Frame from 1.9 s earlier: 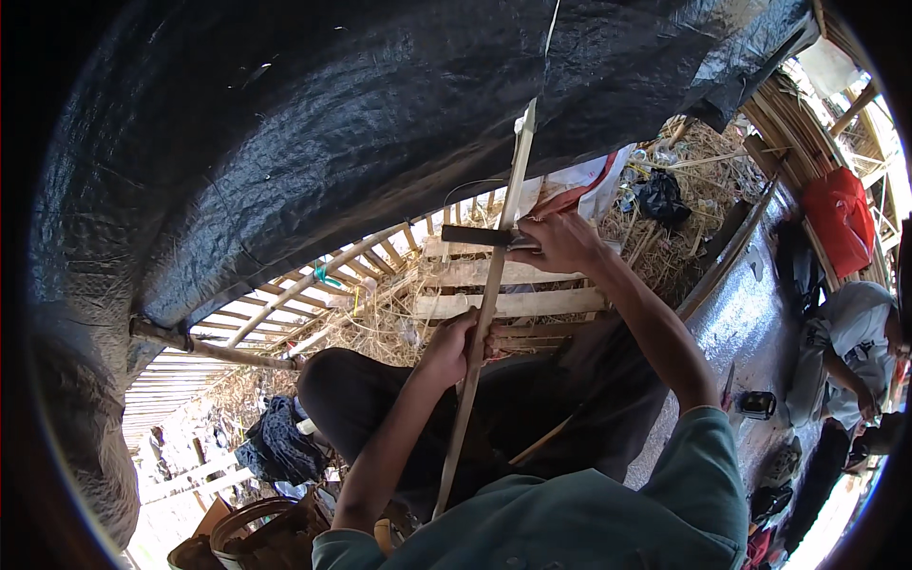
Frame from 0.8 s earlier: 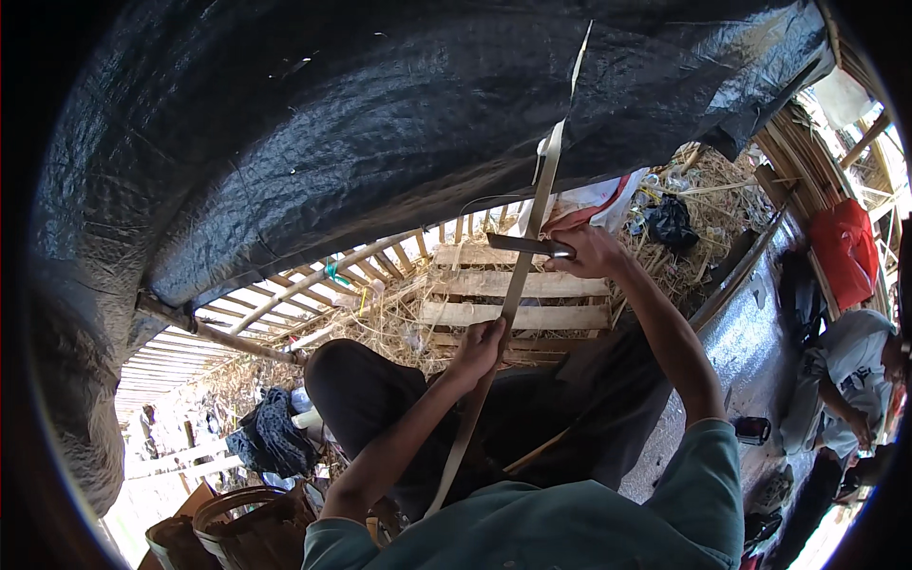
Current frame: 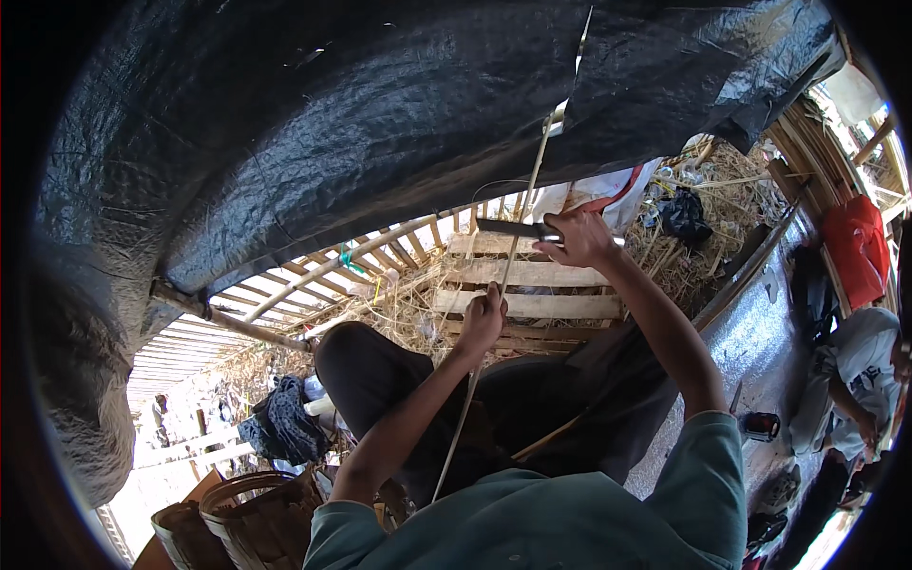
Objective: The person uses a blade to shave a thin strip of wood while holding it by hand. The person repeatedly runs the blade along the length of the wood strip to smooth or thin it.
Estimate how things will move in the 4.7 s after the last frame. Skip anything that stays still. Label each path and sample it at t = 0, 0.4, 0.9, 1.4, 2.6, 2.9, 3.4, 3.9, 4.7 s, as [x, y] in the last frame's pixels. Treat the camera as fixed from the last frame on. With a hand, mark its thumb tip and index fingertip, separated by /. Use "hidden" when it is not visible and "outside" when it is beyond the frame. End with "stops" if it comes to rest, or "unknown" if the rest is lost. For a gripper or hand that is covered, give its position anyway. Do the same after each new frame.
long thin bamboo strip: [503, 285] [485, 306] [497, 352] [499, 342] [506, 302] [501, 306] [497, 296] [493, 300] [481, 294]
knife with metal handle: [542, 232] [508, 259] [512, 306] [506, 377] [495, 381] [497, 398] [512, 369] [492, 386] [506, 316]
left hand: [494, 281]/[500, 316] [471, 308]/[477, 343] [472, 386]/[488, 400] [465, 480]/[448, 467] [470, 423]/[469, 421] [469, 427]/[460, 426] [472, 403]/[466, 405] [468, 414]/[463, 423] [459, 424]/[453, 423]
right hand: [540, 243]/[554, 223] [518, 269]/[536, 247] [518, 323]/[527, 286] [518, 389]/[524, 357] [499, 395]/[515, 361] [503, 400]/[520, 370] [516, 388]/[529, 350] [502, 397]/[517, 361] [512, 337]/[533, 320]

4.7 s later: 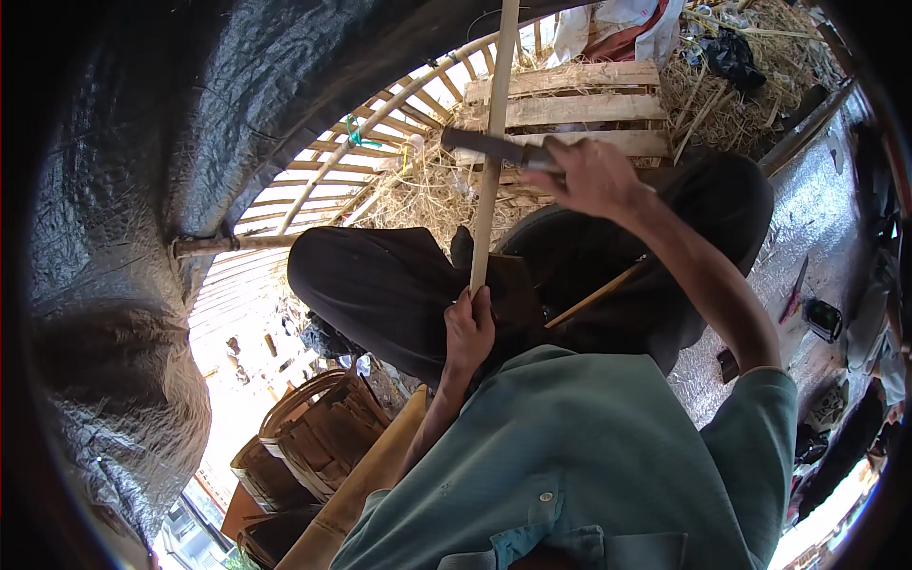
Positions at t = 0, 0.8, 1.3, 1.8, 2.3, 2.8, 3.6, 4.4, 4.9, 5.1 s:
long thin bamboo strip: [494, 135] [501, 127] [506, 118] [506, 133] [497, 134] [492, 151] [488, 164] [491, 177] [494, 185] [496, 186]
knife with metal handle: [522, 154] [525, 88] [539, 52] [539, 18] [515, 106] [448, 252] [437, 270] stops
black smartphone: [728, 365] [728, 365] [728, 365] [728, 365] [728, 365] [728, 365] [750, 346] [751, 331] [757, 307] [759, 305]
left hand: [488, 288]/[482, 288] [488, 296]/[484, 300] [487, 308]/[483, 313] [481, 341]/[478, 349] [480, 324]/[470, 317] [420, 220]/[455, 218] [418, 226]/[438, 238] [424, 227]/[440, 242] stops
right hand: [531, 179]/[557, 156] [527, 118]/[557, 98] [536, 81]/[567, 65] [537, 32]/[568, 26] [517, 128]/[534, 88] [489, 295]/[490, 239] [737, 337]/[751, 369] [733, 328]/[767, 347] [748, 305]/[756, 308] [749, 304]/[757, 307]

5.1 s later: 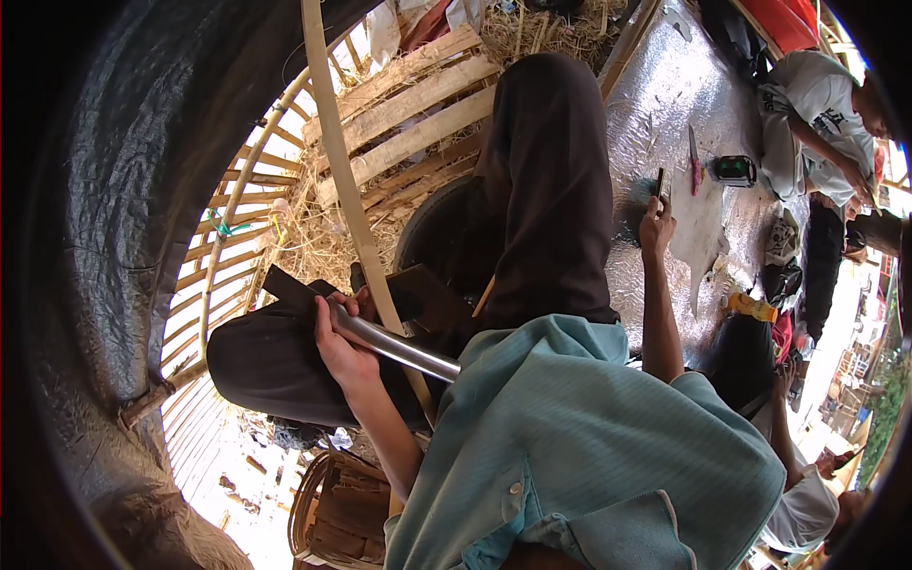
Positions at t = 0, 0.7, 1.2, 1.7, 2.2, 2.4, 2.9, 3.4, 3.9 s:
long thin bamboo strip: [355, 217] [360, 221] [375, 245] [381, 254] [377, 248] [376, 247] [370, 242] [364, 239] [360, 237]
black smartphone: [661, 190] [663, 188] [665, 212] [668, 212] [670, 216] [669, 217] [663, 218] stops
right hand: [652, 193]/[661, 192] [652, 192]/[658, 193] [682, 204]/[670, 200] [689, 204]/[675, 198] [683, 212]/[688, 205] [684, 211]/[680, 217] [674, 221]/[671, 221] [685, 220]/[679, 226] [665, 219]/[678, 222]

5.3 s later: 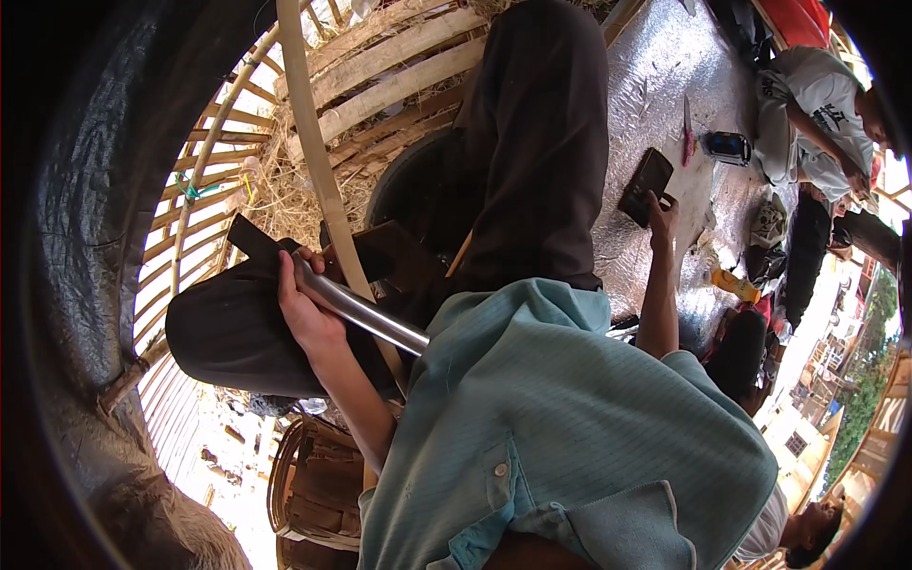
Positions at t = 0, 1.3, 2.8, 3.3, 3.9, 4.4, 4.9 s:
long thin bamboo strip: [322, 178] [324, 176] [343, 139] [345, 185] [291, 159] [296, 143] [309, 108]
knife with metal handle: [316, 286] [318, 286] [422, 130] [370, 73] [398, 17] [466, 14] [380, 54]
black smartphone: [646, 187] [640, 168] [630, 190] stops
left hand: [278, 249]/[302, 256] [281, 248]/[305, 254] [386, 301]/[368, 290] [347, 236]/[370, 245] [269, 44]/[267, 35] [364, 301]/[308, 290] [356, 246]/[338, 236]
right hand: [647, 187]/[661, 190] [619, 171]/[661, 183] [474, 183]/[472, 147] [429, 132]/[424, 83] [416, 81]/[426, 72] [456, 39]/[452, 41] [413, 99]/[424, 99]

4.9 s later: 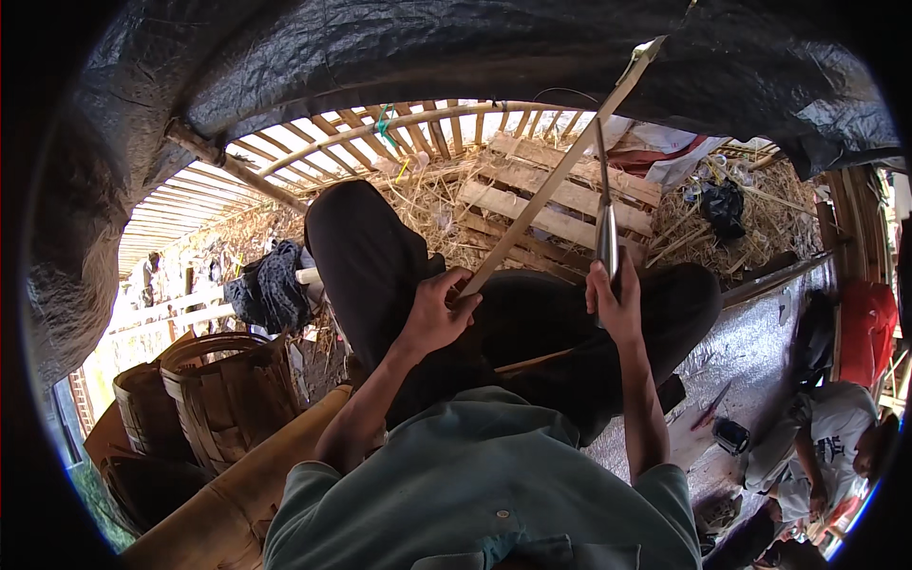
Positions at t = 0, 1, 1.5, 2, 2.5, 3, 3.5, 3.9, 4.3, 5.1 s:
long thin bamboo strip: [542, 195] [534, 147] [523, 160] [526, 159] [523, 162] [520, 165] [523, 162] [532, 148] [525, 142] [521, 148]
knife with metal handle: [606, 214] [544, 210] [513, 236] [574, 155] [518, 229] [556, 177] [565, 177] [605, 115] [585, 127] [530, 205]
left hand: [478, 296]/[475, 279] [464, 213]/[460, 236] [461, 217]/[458, 242] [462, 218]/[463, 242] [465, 217]/[461, 244] [465, 229]/[460, 248] [467, 231]/[462, 243] [469, 218]/[461, 234] [458, 218]/[452, 229] [462, 217]/[451, 229]
right hand: [597, 256]/[599, 261] [563, 247]/[577, 224] [560, 243]/[581, 228] [582, 205]/[601, 200] [555, 254]/[572, 228] [567, 231]/[585, 217] [588, 212]/[604, 209] [612, 155]/[626, 157] [608, 161]/[625, 161] [569, 218]/[587, 201]

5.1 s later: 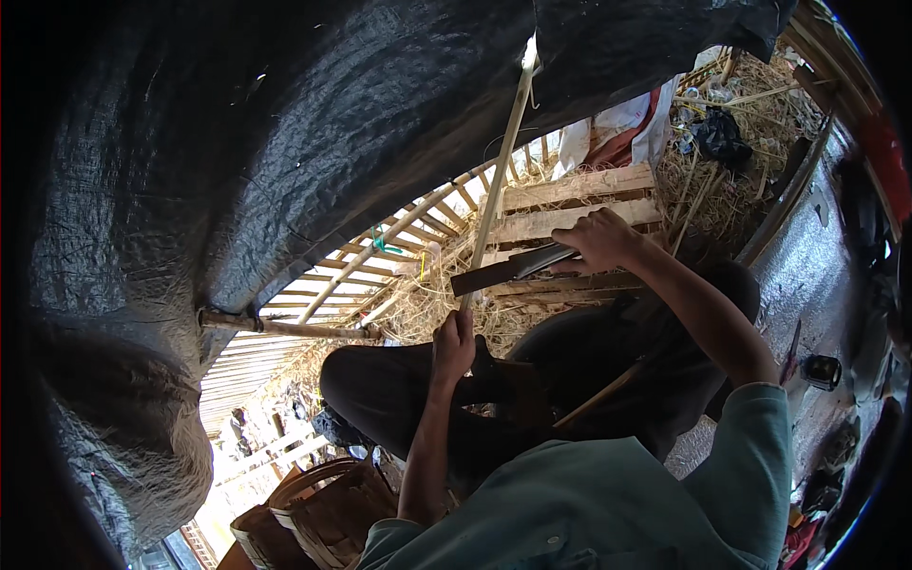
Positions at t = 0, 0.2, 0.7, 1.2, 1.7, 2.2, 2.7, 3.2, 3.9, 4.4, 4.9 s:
long thin bamboo strip: [489, 217] [492, 218] [496, 217] [490, 217] [500, 215] [505, 205] [502, 207] [491, 216] [498, 209] [511, 210] [523, 211]
knife with metal handle: [519, 266] [531, 191] [543, 177] [526, 206] [525, 180] [549, 134] [518, 285] [533, 199] [534, 176] [553, 124] [578, 137]
left hand: [467, 306]/[466, 318] [466, 301]/[469, 319] [473, 300]/[478, 316] [469, 297]/[473, 311] [478, 304]/[482, 317] [480, 306]/[483, 319] [478, 311]/[478, 314] [475, 298]/[471, 312] [481, 308]/[477, 323] [486, 324]/[486, 347] [494, 347]/[496, 363]
right hand: [558, 261]/[571, 233] [562, 221]/[580, 206] [570, 209]/[590, 203] [559, 229]/[576, 211] [557, 206]/[579, 200] [566, 170]/[589, 172] [554, 283]/[556, 243] [564, 237]/[577, 210] [565, 202]/[587, 199] [573, 154]/[594, 171] [591, 180]/[611, 186]

